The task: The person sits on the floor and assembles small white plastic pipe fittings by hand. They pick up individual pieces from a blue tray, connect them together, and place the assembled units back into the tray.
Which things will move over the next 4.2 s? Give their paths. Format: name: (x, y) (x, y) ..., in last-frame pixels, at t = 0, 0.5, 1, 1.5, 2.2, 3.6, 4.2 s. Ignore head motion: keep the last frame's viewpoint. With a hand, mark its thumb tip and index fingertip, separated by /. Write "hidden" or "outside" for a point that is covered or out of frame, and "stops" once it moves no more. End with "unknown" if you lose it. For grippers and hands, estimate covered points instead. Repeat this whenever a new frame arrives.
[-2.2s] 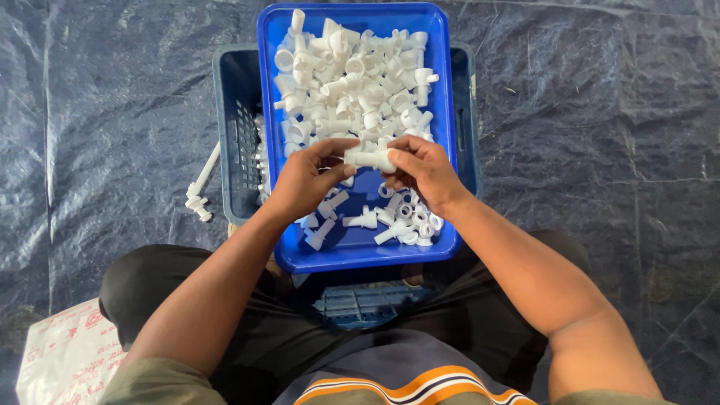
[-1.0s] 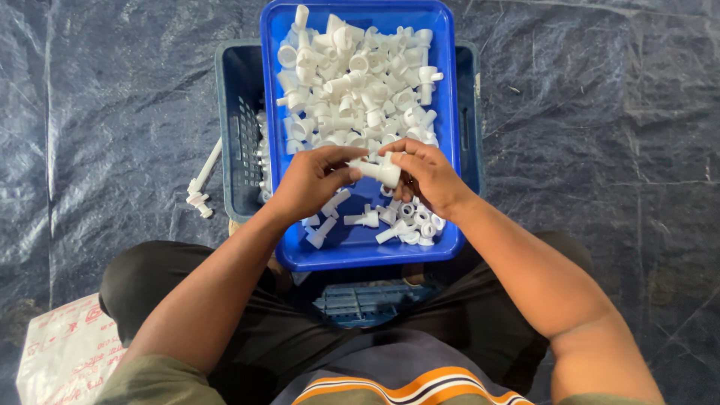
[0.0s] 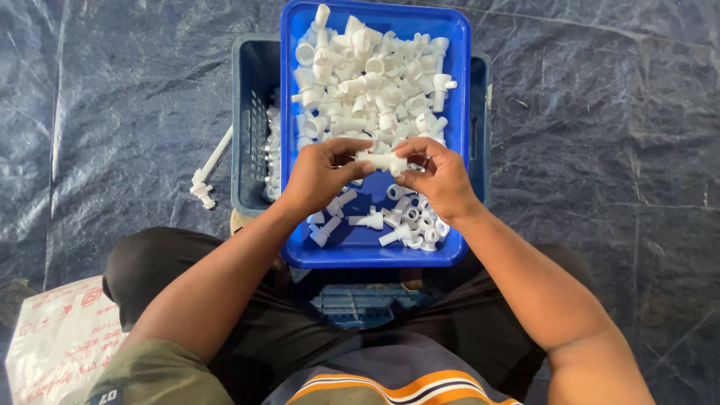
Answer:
white plastic tap fitting: (368, 220) (368, 220) (368, 220) (368, 220) (368, 220) (360, 207) (380, 149)
left hand: (371, 171)/(371, 147) (376, 178)/(377, 144) (380, 177)/(377, 141) (379, 177)/(375, 146) (381, 183)/(388, 153) (347, 140)/(359, 139) (351, 136)/(361, 132)
right hand: (400, 169)/(399, 155) (406, 158)/(396, 153) (406, 163)/(399, 155) (406, 163)/(398, 151) (408, 155)/(390, 159) (376, 221)/(367, 202) (392, 164)/(391, 141)

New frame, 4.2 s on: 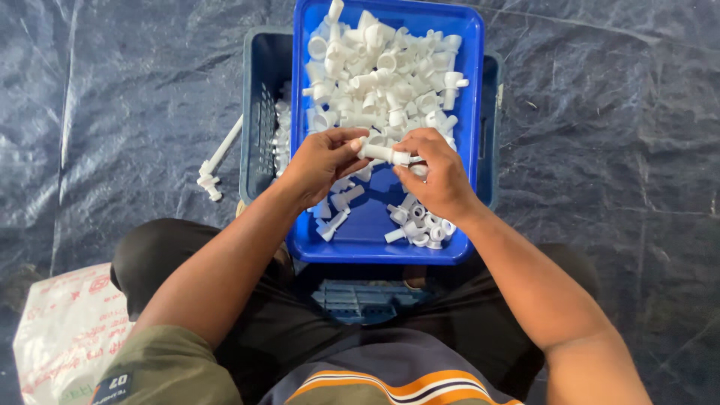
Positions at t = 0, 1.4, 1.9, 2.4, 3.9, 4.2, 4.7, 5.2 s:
left hand: (357, 140)/(367, 136) (361, 137)/(364, 135) (358, 136)/(360, 135) (360, 146)/(358, 136) (374, 156)/(376, 133) (374, 156)/(372, 134) (360, 133)/(363, 117) (362, 144)/(366, 137)
right hand: (398, 169)/(397, 146) (402, 159)/(403, 137) (395, 159)/(398, 134) (400, 148)/(399, 136) (409, 146)/(403, 140) (404, 158)/(412, 131) (408, 153)/(412, 137) (399, 163)/(400, 145)

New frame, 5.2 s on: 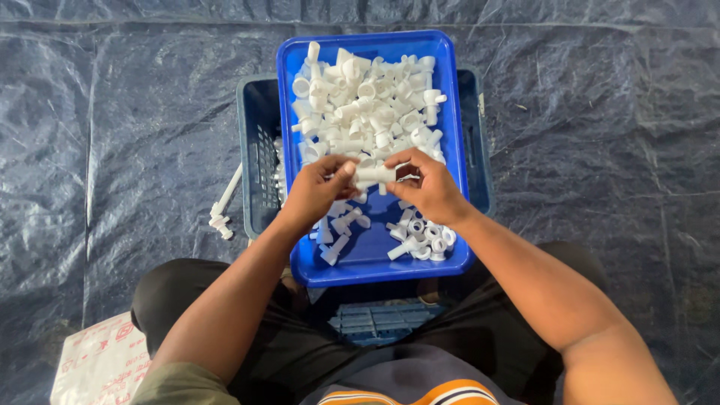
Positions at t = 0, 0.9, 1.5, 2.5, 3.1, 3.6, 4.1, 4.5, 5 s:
white plastic tap fitting: (375, 175) (373, 180) (375, 177) (373, 176) (376, 180) (379, 179) (370, 167) (259, 163) hidden
left hand: (353, 170)/(357, 163) (360, 185)/(361, 168) (358, 177)/(359, 162) (358, 181)/(355, 159) (364, 189)/(365, 168) (372, 190)/(365, 166) (355, 182)/(351, 154) (266, 162)/(240, 143) (366, 208)/(368, 203)
right hand: (390, 184)/(390, 167) (392, 178)/(386, 166) (390, 185)/(386, 168) (390, 187)/(384, 171) (393, 185)/(386, 171) (395, 181)/(388, 170) (403, 169)/(386, 171) (403, 216)/(397, 195) (407, 209)/(401, 203)

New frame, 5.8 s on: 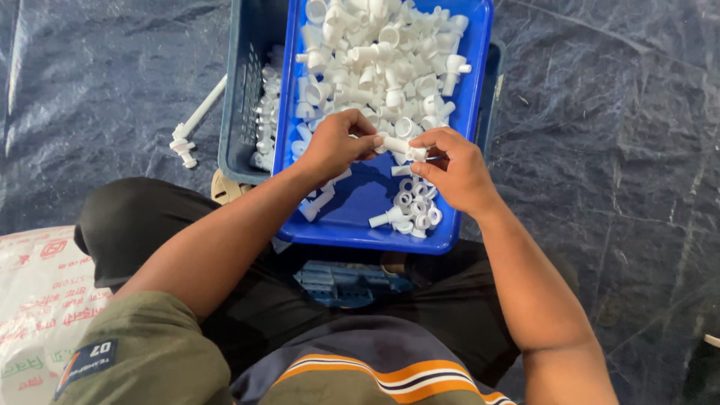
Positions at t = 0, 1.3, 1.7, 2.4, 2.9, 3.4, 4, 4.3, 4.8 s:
left hand: (380, 140)/(373, 136) (378, 128)/(383, 130) (380, 140)/(384, 126) (384, 148)/(387, 117) (384, 151)/(383, 131) (384, 152)/(382, 132) (376, 159)/(385, 138) (375, 133)/(382, 141) (372, 127)/(376, 154)
right hand: (415, 168)/(414, 144) (428, 156)/(417, 146) (421, 154)/(419, 136) (431, 137)/(414, 143) (418, 152)/(409, 144) (410, 160)/(407, 146) (412, 156)/(407, 146) (406, 162)/(407, 145) (403, 166)/(408, 147)

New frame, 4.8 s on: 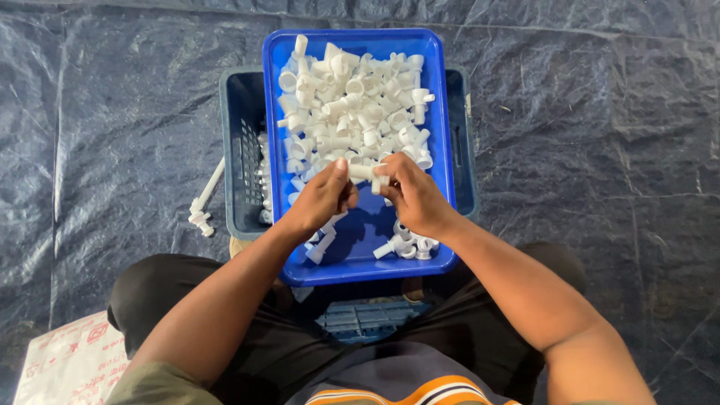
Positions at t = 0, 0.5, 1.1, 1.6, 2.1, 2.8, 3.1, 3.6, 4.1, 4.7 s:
white plastic tap fitting: (369, 173) (371, 184) (362, 184) (366, 188) (369, 195) (357, 187) (366, 195) (363, 184) (380, 205) (376, 184)
left hand: (346, 159)/(357, 183) (356, 174)/(358, 164) (341, 157)/(354, 178) (349, 167)/(352, 178) (349, 174)/(351, 184) (337, 163)/(343, 179) (346, 172)/(347, 185) (346, 167)/(342, 166) (370, 196)/(362, 184) (375, 191)/(359, 171)
right hand: (381, 190)/(380, 171) (383, 186)/(382, 176) (375, 199)/(374, 184) (383, 184)/(377, 177) (377, 196)/(370, 189) (365, 208)/(370, 184) (366, 202)/(365, 190) (367, 206)/(375, 178) (387, 179)/(374, 186) (385, 192)/(382, 176)

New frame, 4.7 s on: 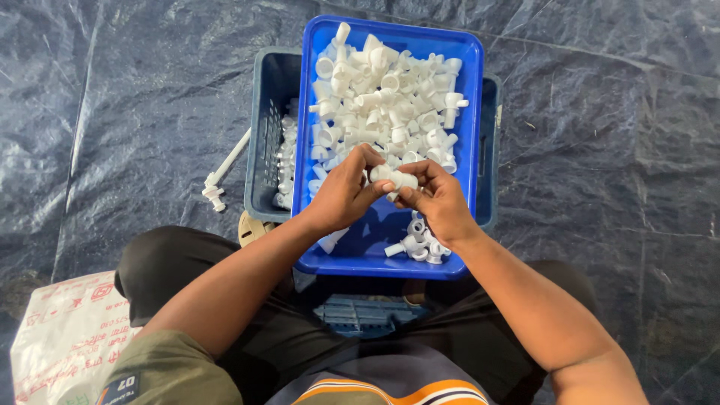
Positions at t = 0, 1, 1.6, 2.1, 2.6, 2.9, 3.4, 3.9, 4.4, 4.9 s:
white plastic tap fitting: (394, 179) (392, 174) (301, 123) hidden hidden hidden hidden hidden hidden hidden
white plastic tap fitting: hidden hidden hidden hidden (428, 154) (428, 159) (409, 160) (397, 158) stops
left hand: (392, 186)/(377, 164) (379, 171)/(379, 160) (317, 134)/(296, 117) (337, 174)/(338, 163) (413, 230)/(427, 224) (413, 220)/(418, 216) (368, 159)/(378, 142) (372, 158)/(378, 146) (366, 147)/(374, 169) (370, 152)/(376, 143)
right hand: (402, 188)/(400, 171) (398, 181)/(400, 169) (408, 185)/(408, 168) (388, 193)/(371, 175) (416, 169)/(432, 160) (415, 171)/(432, 163) (417, 176)/(415, 151) (410, 175)/(416, 153) (418, 166)/(414, 164) (410, 175)/(414, 150)

